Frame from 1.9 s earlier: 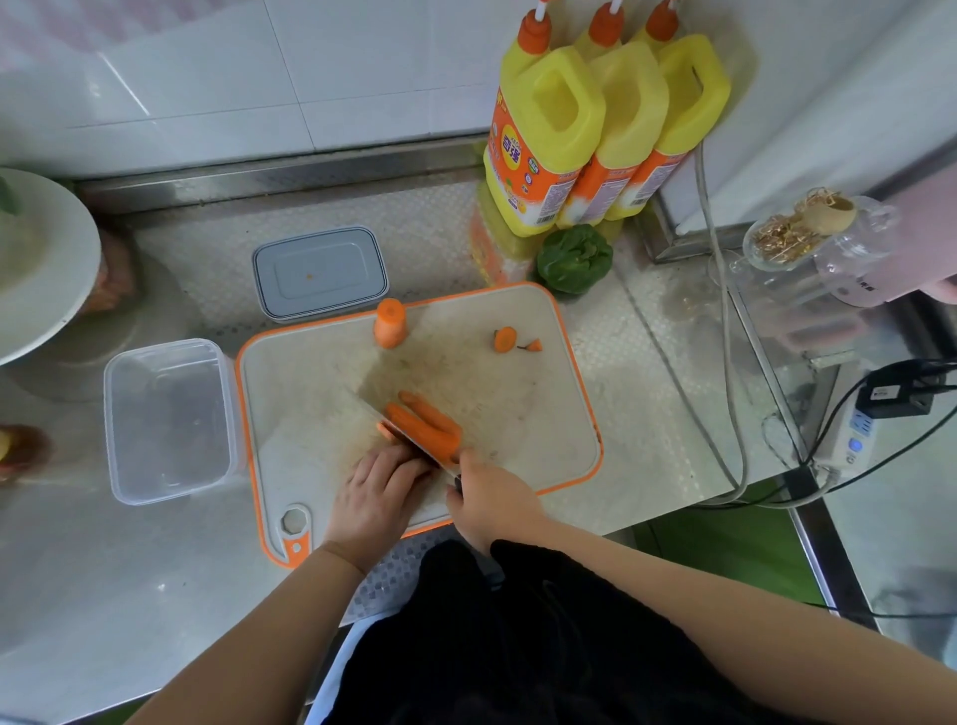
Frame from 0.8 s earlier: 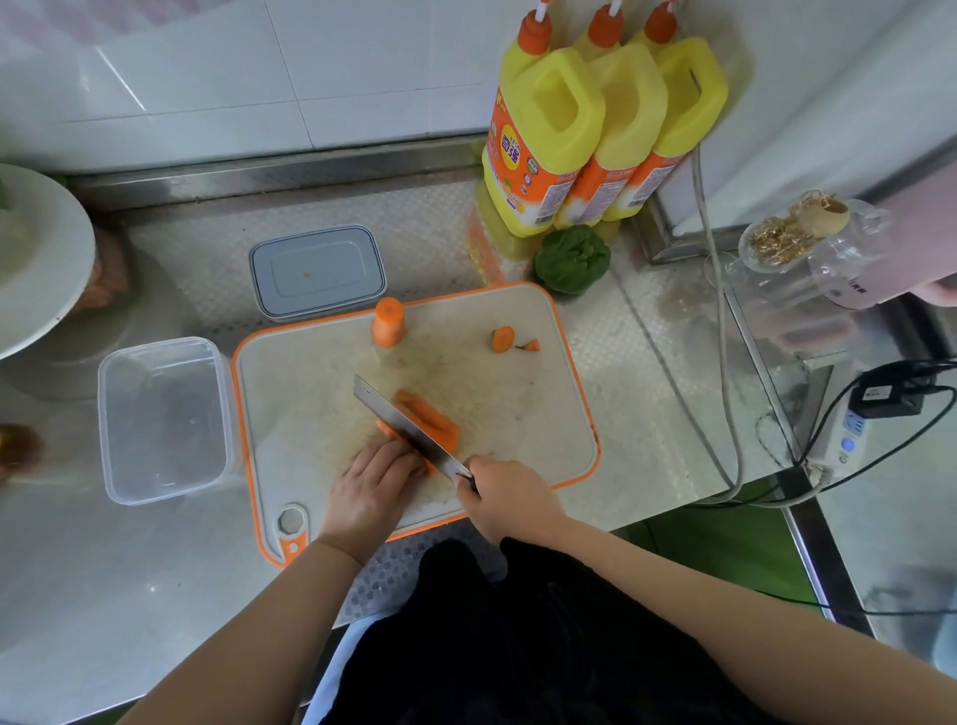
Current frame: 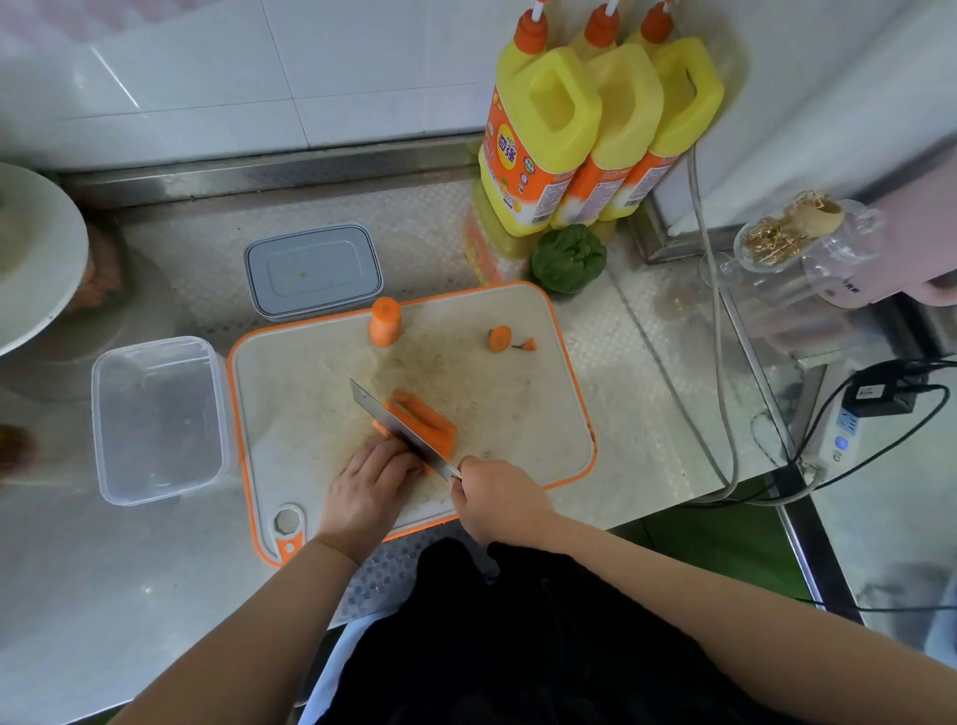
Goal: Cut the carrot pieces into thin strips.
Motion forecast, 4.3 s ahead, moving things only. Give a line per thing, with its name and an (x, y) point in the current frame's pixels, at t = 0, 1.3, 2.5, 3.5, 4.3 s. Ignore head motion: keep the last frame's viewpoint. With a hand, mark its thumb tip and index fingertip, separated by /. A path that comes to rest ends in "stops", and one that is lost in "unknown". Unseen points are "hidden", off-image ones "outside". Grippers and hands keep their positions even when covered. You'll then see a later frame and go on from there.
steel kitchen knife: (407, 431) (403, 429) (410, 426) (397, 434) (431, 418)
right hand: (453, 469)/(467, 478) (451, 462)/(467, 468) (453, 460)/(469, 469) (449, 475)/(457, 478) (469, 461)/(486, 476)

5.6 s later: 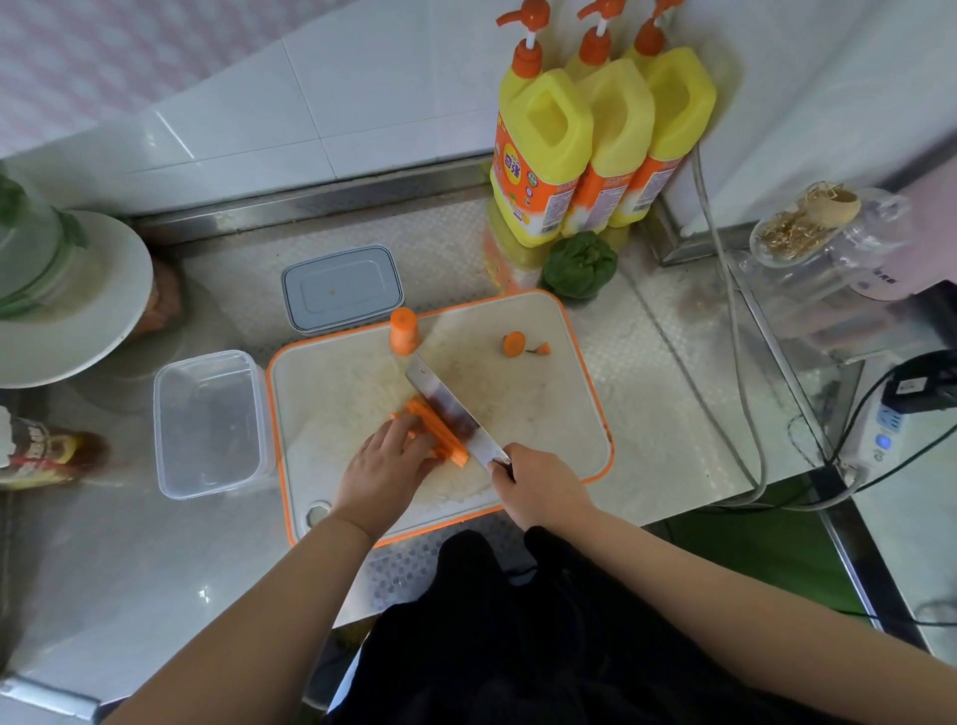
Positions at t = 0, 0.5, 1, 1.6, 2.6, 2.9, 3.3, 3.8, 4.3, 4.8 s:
steel kitchen knife: (458, 416) (442, 425) (435, 438) (433, 438) (432, 437) (433, 436) (430, 437) (413, 427) stops
long carrot piece: (432, 433) (427, 444) (412, 438) stops
right hand: (493, 458)/(513, 477) (483, 465)/(498, 480) (477, 471)/(493, 490) (474, 473)/(488, 485) (476, 475)/(495, 489) (472, 471)/(488, 484) (472, 470)/(490, 481) (457, 464)/(472, 469) (458, 466)/(477, 475) (456, 469)/(469, 477)

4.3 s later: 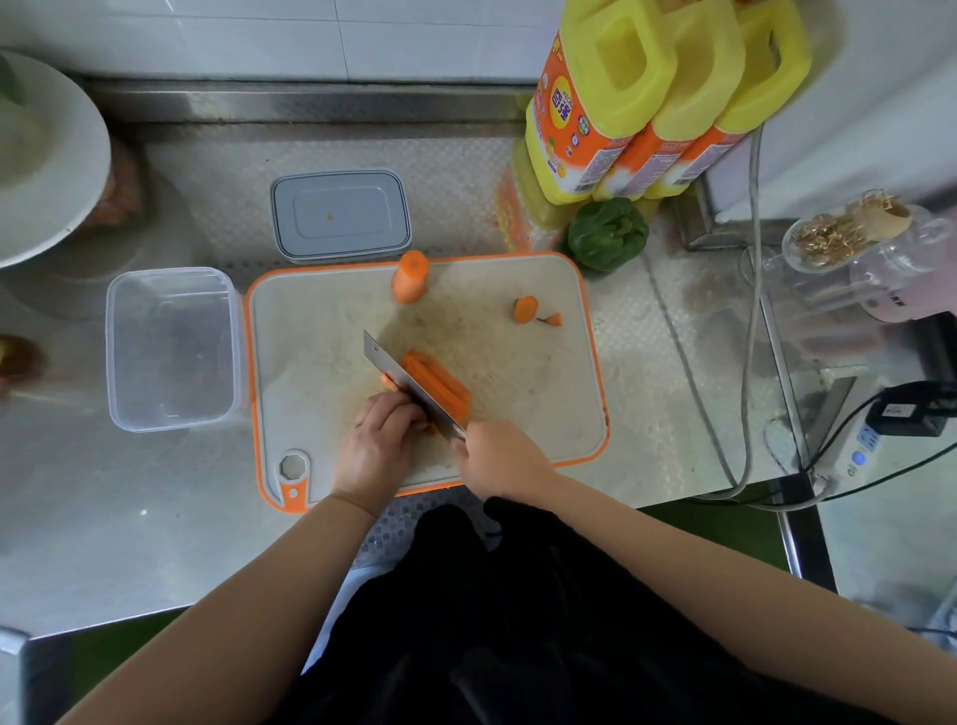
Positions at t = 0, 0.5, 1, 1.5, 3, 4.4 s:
long carrot piece: (402, 396) (401, 395) (409, 397) (411, 397) (378, 428) (414, 435)
left hand: (412, 415)/(415, 417) (414, 417)/(416, 419) (417, 419)/(419, 419) (411, 426)/(420, 418) (365, 405)/(373, 394) (410, 442)/(402, 440)
right hand: (454, 433)/(471, 444) (450, 435)/(461, 444) (465, 438)/(478, 445) (468, 434)/(486, 448) (457, 442)/(469, 461) (461, 449)/(484, 471)

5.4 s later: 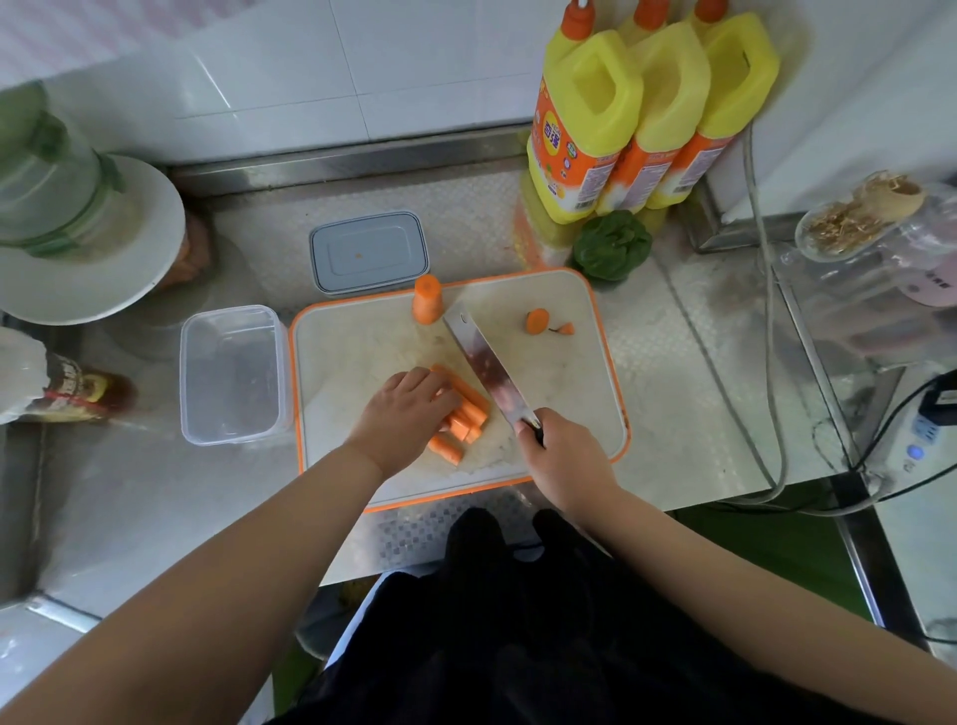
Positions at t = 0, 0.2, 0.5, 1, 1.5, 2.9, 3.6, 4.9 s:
steel kitchen knife: (490, 371) (490, 371) (486, 372) (484, 376) (481, 380) (470, 382) (451, 399) (436, 425)
left hand: (438, 425)/(446, 408) (434, 429)/(446, 409) (431, 433)/(438, 420) (411, 451)/(411, 444) (421, 431)/(417, 432) (456, 448)/(444, 429) (408, 455)/(416, 430) (407, 444)/(402, 431)
right hand: (522, 421)/(539, 440) (519, 420)/(536, 440) (517, 423)/(535, 443) (516, 428)/(538, 452) (515, 430)/(535, 453) (505, 431)/(527, 454) (493, 433)/(516, 452) (483, 451)/(505, 467)

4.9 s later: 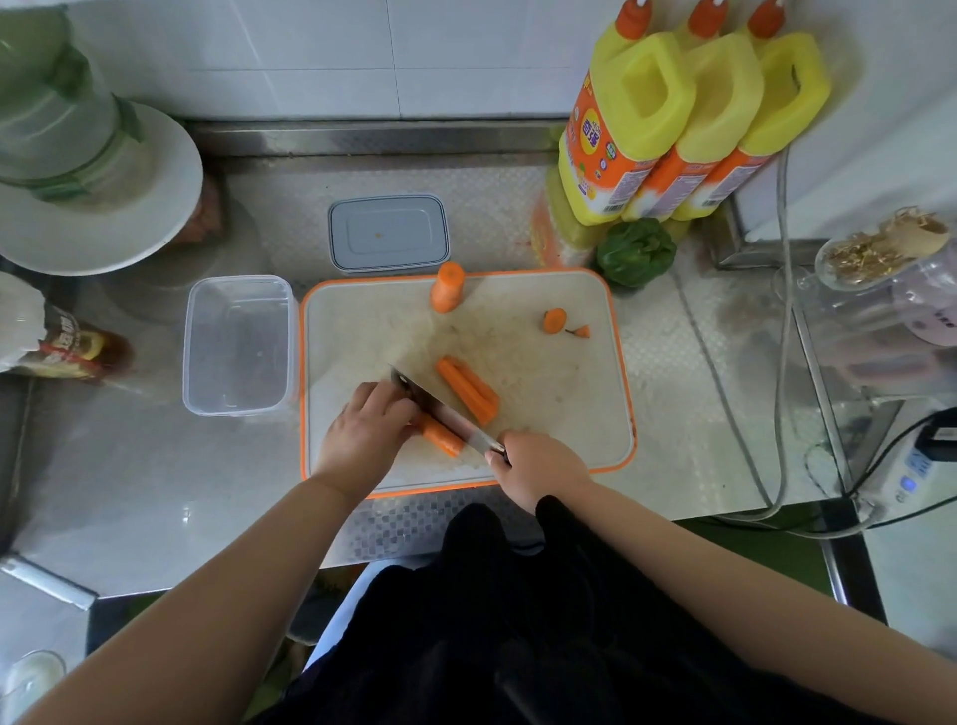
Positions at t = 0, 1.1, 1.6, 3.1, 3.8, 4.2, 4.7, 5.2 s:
steel kitchen knife: (447, 416) (443, 417) (432, 410) stops
left hand: (412, 433)/(409, 419) (430, 434)/(430, 425) (431, 435)/(433, 428) (420, 438)/(426, 428) stops
right hand: (492, 447)/(514, 464) (484, 454)/(499, 462) (477, 455)/(488, 466) (474, 464)/(478, 471) (466, 446)/(485, 463) stops

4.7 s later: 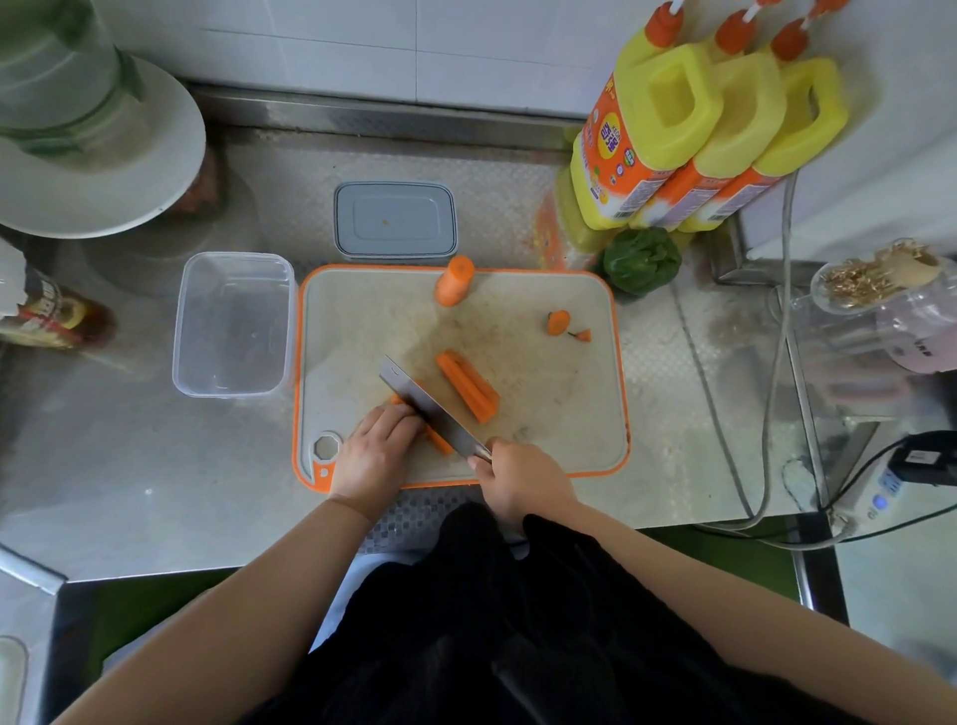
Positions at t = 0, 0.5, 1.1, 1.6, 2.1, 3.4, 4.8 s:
steel kitchen knife: (434, 411) (428, 410) (417, 405) (437, 399) (436, 395) (425, 446) (483, 357)
long carrot piece: (426, 429) (425, 431) (424, 428) (423, 420) (431, 423) (448, 417) (442, 418)
left hand: (408, 435)/(417, 423) (408, 435)/(418, 419) (408, 434)/(416, 421) (411, 430)/(417, 422) (413, 412)/(405, 401) (404, 400)/(431, 411) (417, 429)/(405, 406)
right hand: (473, 450)/(489, 462) (468, 450)/(484, 460) (456, 447)/(471, 460) (470, 441)/(490, 456) (475, 436)/(488, 443) (475, 486)/(472, 461) (505, 407)/(513, 410)

